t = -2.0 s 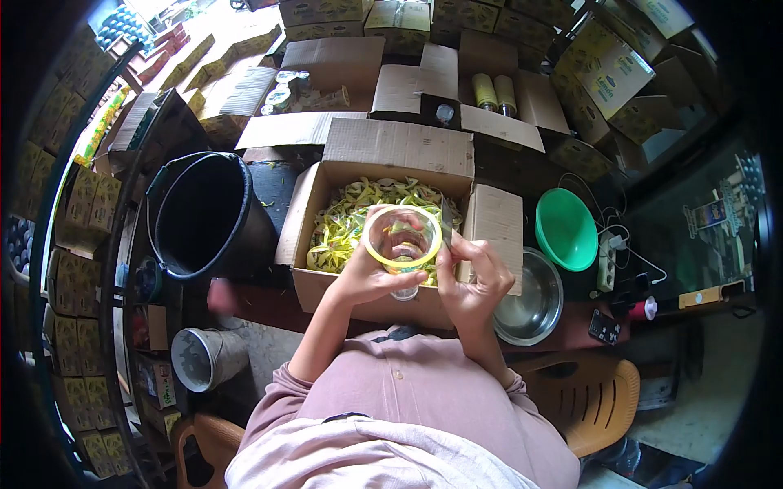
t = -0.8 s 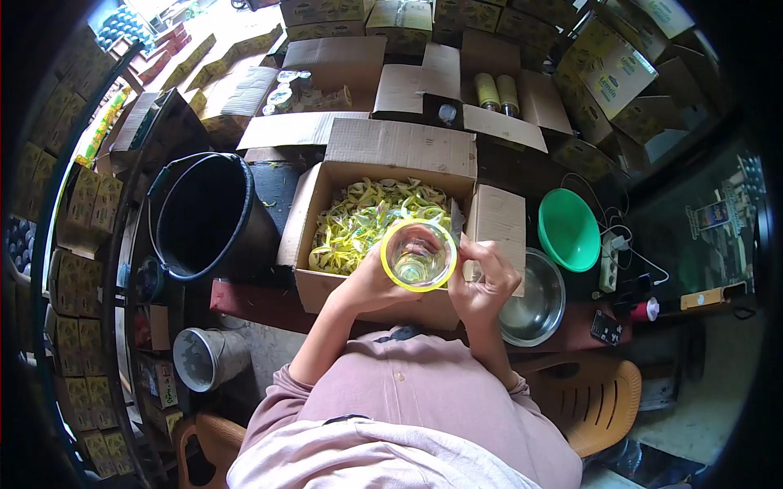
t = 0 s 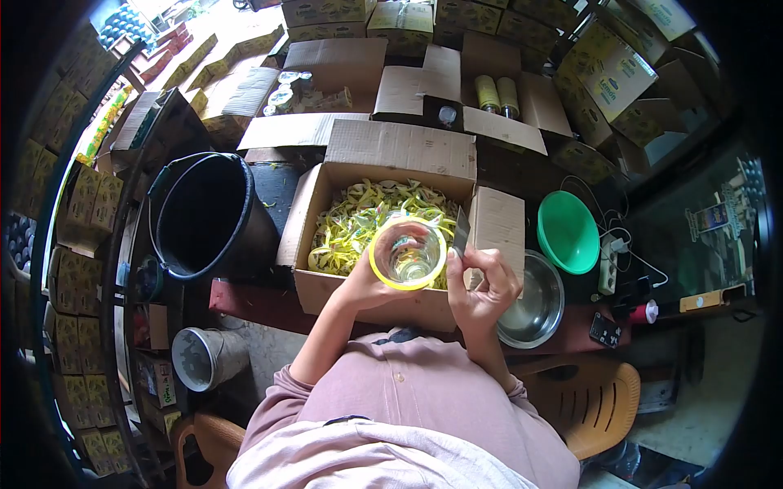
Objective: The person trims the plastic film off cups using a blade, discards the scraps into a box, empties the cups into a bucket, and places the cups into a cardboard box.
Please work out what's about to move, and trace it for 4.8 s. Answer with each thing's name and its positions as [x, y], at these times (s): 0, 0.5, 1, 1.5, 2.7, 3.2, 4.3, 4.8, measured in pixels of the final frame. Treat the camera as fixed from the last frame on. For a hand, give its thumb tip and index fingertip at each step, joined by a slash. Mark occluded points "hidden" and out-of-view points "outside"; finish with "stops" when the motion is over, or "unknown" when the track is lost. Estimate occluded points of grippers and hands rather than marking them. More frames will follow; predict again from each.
clear plastic cup with yellow rim: [409, 256] [384, 236] [394, 238] [406, 244] [407, 247] [410, 251] [411, 254] [413, 258]
flat metal blade: [460, 233] [434, 247] [474, 252] [457, 239] [454, 245] [466, 249] [466, 234] [458, 240]
left hand: [423, 287]/[421, 228] [390, 248]/[387, 204] [401, 258]/[393, 206] [431, 277]/[405, 210] [427, 281]/[411, 215] [426, 287]/[415, 219] [422, 295]/[419, 225] [424, 296]/[422, 229]
right hand: [455, 255]/[463, 251] [442, 262]/[458, 219] [472, 270]/[480, 255] [451, 258]/[459, 249] [448, 263]/[454, 258] [452, 265]/[467, 265] [454, 255]/[464, 254] [450, 262]/[458, 255]

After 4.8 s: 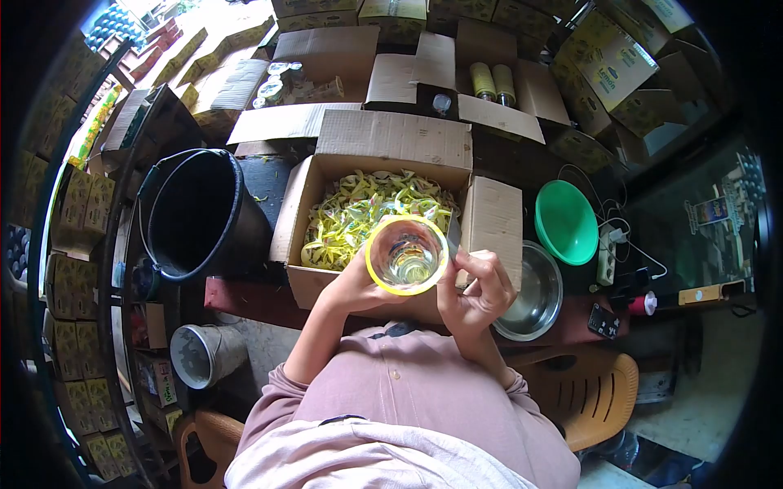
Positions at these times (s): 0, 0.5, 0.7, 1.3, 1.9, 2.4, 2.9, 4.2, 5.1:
clear plastic cup with yellow rim: [407, 256] [411, 257] [405, 250] [373, 238] [185, 217] [159, 217] [169, 217] [430, 113] [440, 104]
flat metal blade: [454, 237] [455, 231] [467, 226] [466, 278] stops
left hand: [419, 295]/[416, 225] [416, 297]/[420, 230] [416, 289]/[415, 221] [403, 257]/[365, 202] [164, 222]/[175, 209] [164, 220]/[179, 209] [128, 225]/[130, 216] [155, 206]/[150, 205] [175, 210]/[170, 206]
right hand: [446, 260]/[454, 253] [449, 252]/[459, 247] [458, 248]/[467, 244] [463, 283]/[482, 258] [367, 245]/[383, 220] [159, 224]/[156, 198] [176, 244]/[173, 216] [436, 110]/[451, 97] [329, 99]/[327, 85]

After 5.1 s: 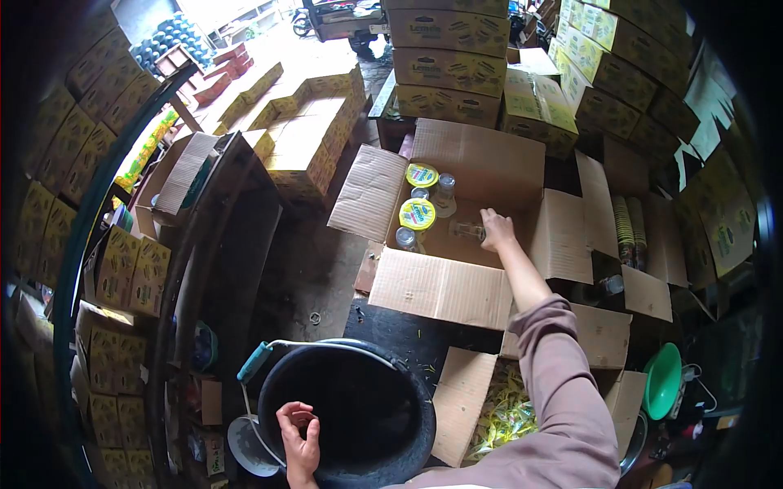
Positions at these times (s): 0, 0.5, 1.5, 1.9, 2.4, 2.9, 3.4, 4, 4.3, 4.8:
flat metal blade: [596, 467] [596, 467] [598, 464] [459, 483] [319, 481] [322, 476] [331, 475] [356, 476] [359, 457] [301, 461]
plastic cup with yellow lemon lid: [470, 230] [465, 442] [315, 473] [321, 450] [327, 457] [324, 463] [326, 461] [322, 454] [318, 449] [312, 451]
left hand: [316, 420]/[300, 405] [351, 472]/[317, 465] [335, 487]/[319, 458] [350, 464]/[332, 448] [350, 472]/[333, 451] [349, 477]/[327, 453] [350, 476]/[328, 450] [345, 467]/[324, 446] [339, 462]/[307, 440] [338, 460]/[289, 438]
right hand: [488, 241]/[483, 218] [478, 456]/[486, 431] [596, 472]/[605, 466] [461, 480]/[468, 473] outside outside/[324, 487] [367, 488]/[332, 484] outside/[374, 488] [404, 483]/[374, 477] [333, 488]/[312, 479]

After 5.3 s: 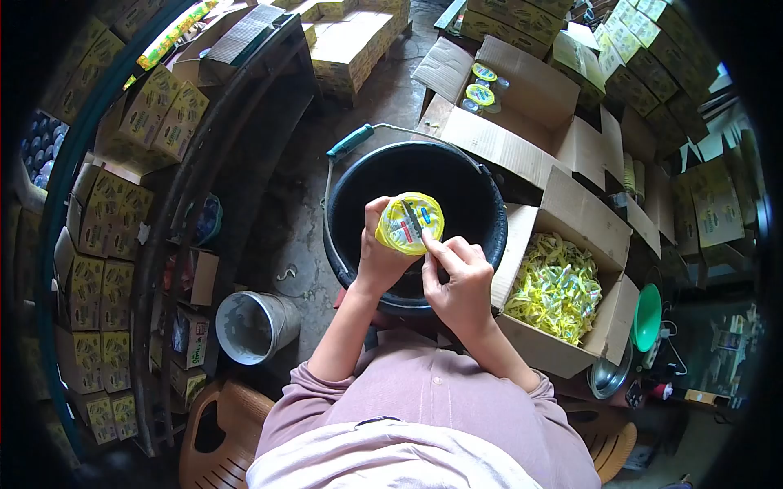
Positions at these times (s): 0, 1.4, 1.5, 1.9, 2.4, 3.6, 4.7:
flat metal blade: [415, 220] [418, 222] [418, 224] [426, 228] [442, 258] [534, 300] [545, 301]
plastic cup with yellow lemon lid: [410, 225] [415, 226] [415, 226] [419, 227] [431, 236] [389, 245] [376, 259]
left hand: [433, 239]/[395, 202] [436, 241]/[401, 203] [435, 240]/[399, 202] [436, 242]/[406, 205] [437, 255]/[424, 213] [405, 246]/[417, 233] [384, 273]/[383, 255]
right hand: [433, 259]/[426, 235] [436, 262]/[427, 239] [437, 264]/[429, 242] [442, 268]/[435, 249] [463, 285]/[453, 269] [536, 325]/[539, 297] [545, 329]/[551, 302]

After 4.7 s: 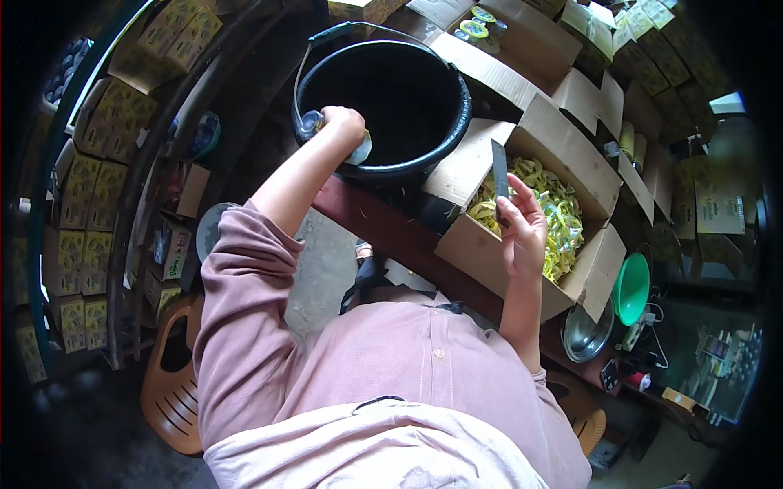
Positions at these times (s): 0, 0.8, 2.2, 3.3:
flat metal blade: [500, 172] [510, 179] [508, 156] [401, 91]
plastic cup with yellow lemon lid: [339, 136] [341, 132] [350, 145] [378, 99]
left hand: [344, 148]/[348, 135] [349, 154]/[345, 129] [351, 167]/[337, 145] [391, 125]/[371, 75]
right hand: [500, 203]/[508, 178] [510, 207]/[520, 183] [507, 186]/[516, 161] [433, 90]/[425, 84]

